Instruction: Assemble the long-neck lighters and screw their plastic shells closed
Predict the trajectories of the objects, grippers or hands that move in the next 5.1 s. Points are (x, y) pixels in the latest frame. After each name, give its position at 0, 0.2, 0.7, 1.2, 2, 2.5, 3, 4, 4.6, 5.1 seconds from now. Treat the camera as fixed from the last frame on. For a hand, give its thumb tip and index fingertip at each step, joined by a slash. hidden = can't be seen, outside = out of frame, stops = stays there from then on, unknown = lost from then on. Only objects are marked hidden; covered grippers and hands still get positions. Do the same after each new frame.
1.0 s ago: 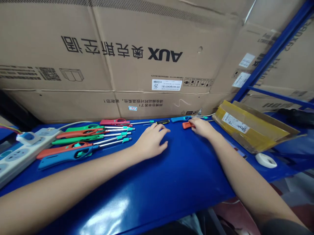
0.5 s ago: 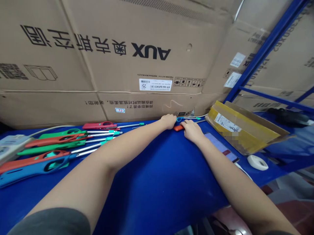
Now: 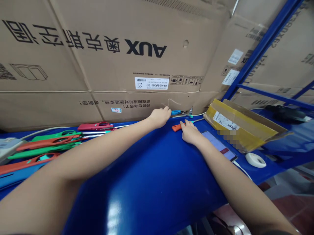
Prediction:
blue long-neck lighter: (178, 113) (162, 116) (130, 160) (117, 171) (125, 179) (131, 166) (130, 165) (128, 166) (131, 168) (133, 178)
blue plastic shell half: hidden hidden hidden hidden hidden (117, 180) (117, 180) (110, 189) (116, 160) (122, 165)
orange long-neck lighter: (181, 127) (180, 127) (178, 125) (176, 124) (173, 122) stops
left hand: (167, 121)/(167, 114) (147, 122)/(152, 118) (117, 171)/(123, 158) (102, 184)/(109, 173) (112, 192)/(118, 180) (118, 177)/(126, 164) (120, 166)/(123, 162) (109, 189)/(108, 175) (106, 172)/(110, 168) (117, 163)/(124, 164)
right hand: (179, 131)/(180, 125) (180, 130)/(180, 125) (178, 128)/(178, 121) (175, 128)/(174, 122) (148, 163)/(147, 165) (149, 165)/(147, 165) (147, 166)/(145, 165) (148, 164)/(145, 161) (149, 167)/(149, 166) (146, 161)/(141, 152)

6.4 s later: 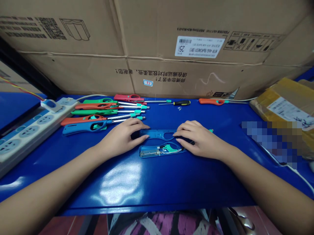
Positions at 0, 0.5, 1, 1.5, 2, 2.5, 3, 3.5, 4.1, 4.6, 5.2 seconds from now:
blue long-neck lighter: (164, 150) (165, 150) (164, 145) (164, 144) (170, 146) (171, 145) (169, 143) (164, 142) (170, 144) stops
blue plastic shell half: (158, 134) (167, 134) stops
left hand: (149, 136)/(151, 129) (150, 150)/(153, 139) (149, 151)/(152, 144) (148, 150)/(151, 143) (171, 151)/(173, 141) (171, 147)/(170, 143) (170, 147)/(171, 140) (158, 148)/(160, 138) (164, 153)/(165, 145) (163, 153)/(165, 146) (163, 155)/(166, 149)
right hand: (178, 141)/(173, 138) (183, 144)/(181, 141) (185, 148)/(188, 147) (181, 146)/(181, 144) (178, 146)/(176, 145) (179, 146)/(176, 145) (178, 145)/(171, 141) (175, 150)/(174, 141) (177, 145)/(180, 149) (176, 145)/(179, 149) (176, 146)/(177, 144)

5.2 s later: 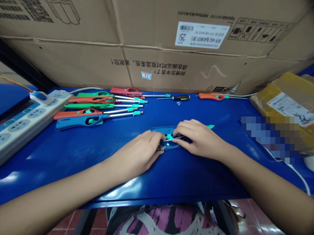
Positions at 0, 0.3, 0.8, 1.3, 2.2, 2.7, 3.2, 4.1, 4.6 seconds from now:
blue plastic shell half: (168, 146) (171, 143) (168, 144) (163, 158) stops
left hand: (161, 150)/(164, 144) (163, 144)/(166, 137) (162, 150)/(157, 144) (163, 142)/(162, 140) (166, 145)/(166, 139) (165, 143)/(172, 138) (166, 143)/(169, 137) (169, 145)/(171, 141) (167, 143)/(172, 141)
right hand: (174, 141)/(175, 139) (175, 136)/(178, 137) (178, 141)/(178, 136) (188, 144)/(184, 140) (183, 135)/(179, 134) (175, 144)/(170, 142) (175, 144)/(168, 143) (175, 143)/(171, 141) (174, 142)/(172, 142)

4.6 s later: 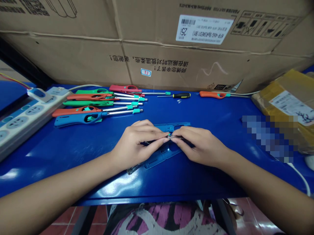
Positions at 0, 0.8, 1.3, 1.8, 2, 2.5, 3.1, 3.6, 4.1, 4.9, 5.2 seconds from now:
blue long-neck lighter: (169, 137) (169, 142) (168, 143) (170, 136) (170, 134) (171, 136) (171, 138) (174, 139) stops
left hand: (167, 141)/(172, 139) (168, 148)/(170, 145) (171, 150)/(171, 145) (172, 161)/(164, 151) (167, 156)/(163, 153) (159, 141)/(160, 135) (156, 138)/(154, 136) (162, 146)/(173, 141) (164, 148)/(173, 147) (165, 139)/(167, 137) (165, 146)/(172, 144)
right hand: (174, 140)/(171, 140) (175, 146)/(173, 145) (171, 149)/(176, 147) (178, 136)/(185, 138) (182, 132)/(188, 134) (188, 132)/(197, 134) (186, 141)/(197, 144) (189, 137)/(200, 140) (188, 139)/(199, 141) (187, 139)/(196, 141) (187, 138)/(195, 139)

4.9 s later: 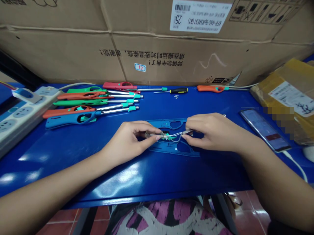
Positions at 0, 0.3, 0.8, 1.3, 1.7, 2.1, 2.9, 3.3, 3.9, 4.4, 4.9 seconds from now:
left hand: (162, 137)/(164, 134) (161, 144)/(169, 142) (161, 148)/(170, 146) (158, 148)/(168, 145) (156, 142)/(163, 138) (154, 149)/(163, 147) (155, 146)/(163, 144) (153, 147)/(161, 145) (154, 144)/(158, 142) (152, 146)/(158, 144) (153, 150)/(160, 146)
right hand: (184, 136)/(194, 137) (184, 134)/(193, 135) (184, 135)/(192, 135) (184, 135)/(193, 136) (184, 136)/(193, 136) (184, 136)/(193, 136) (184, 135)/(193, 137) (184, 136)/(193, 137) (184, 146)/(194, 147) (182, 143)/(190, 145) (181, 143)/(189, 144)

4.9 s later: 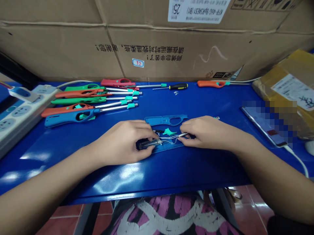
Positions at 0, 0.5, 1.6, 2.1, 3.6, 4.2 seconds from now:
blue long-neck lighter: (169, 137) (169, 138) (170, 139) (176, 139) (179, 139) (179, 139)
left hand: (152, 146)/(160, 142) (155, 148)/(163, 145) (161, 151)/(168, 148) (160, 153)/(167, 149) (166, 150)/(173, 147) (164, 153)/(171, 148)
right hand: (181, 139)/(189, 140) (180, 139)/(189, 140) (181, 139)/(190, 139) (194, 137)/(204, 140) (197, 138)/(210, 142) (197, 139)/(209, 142)

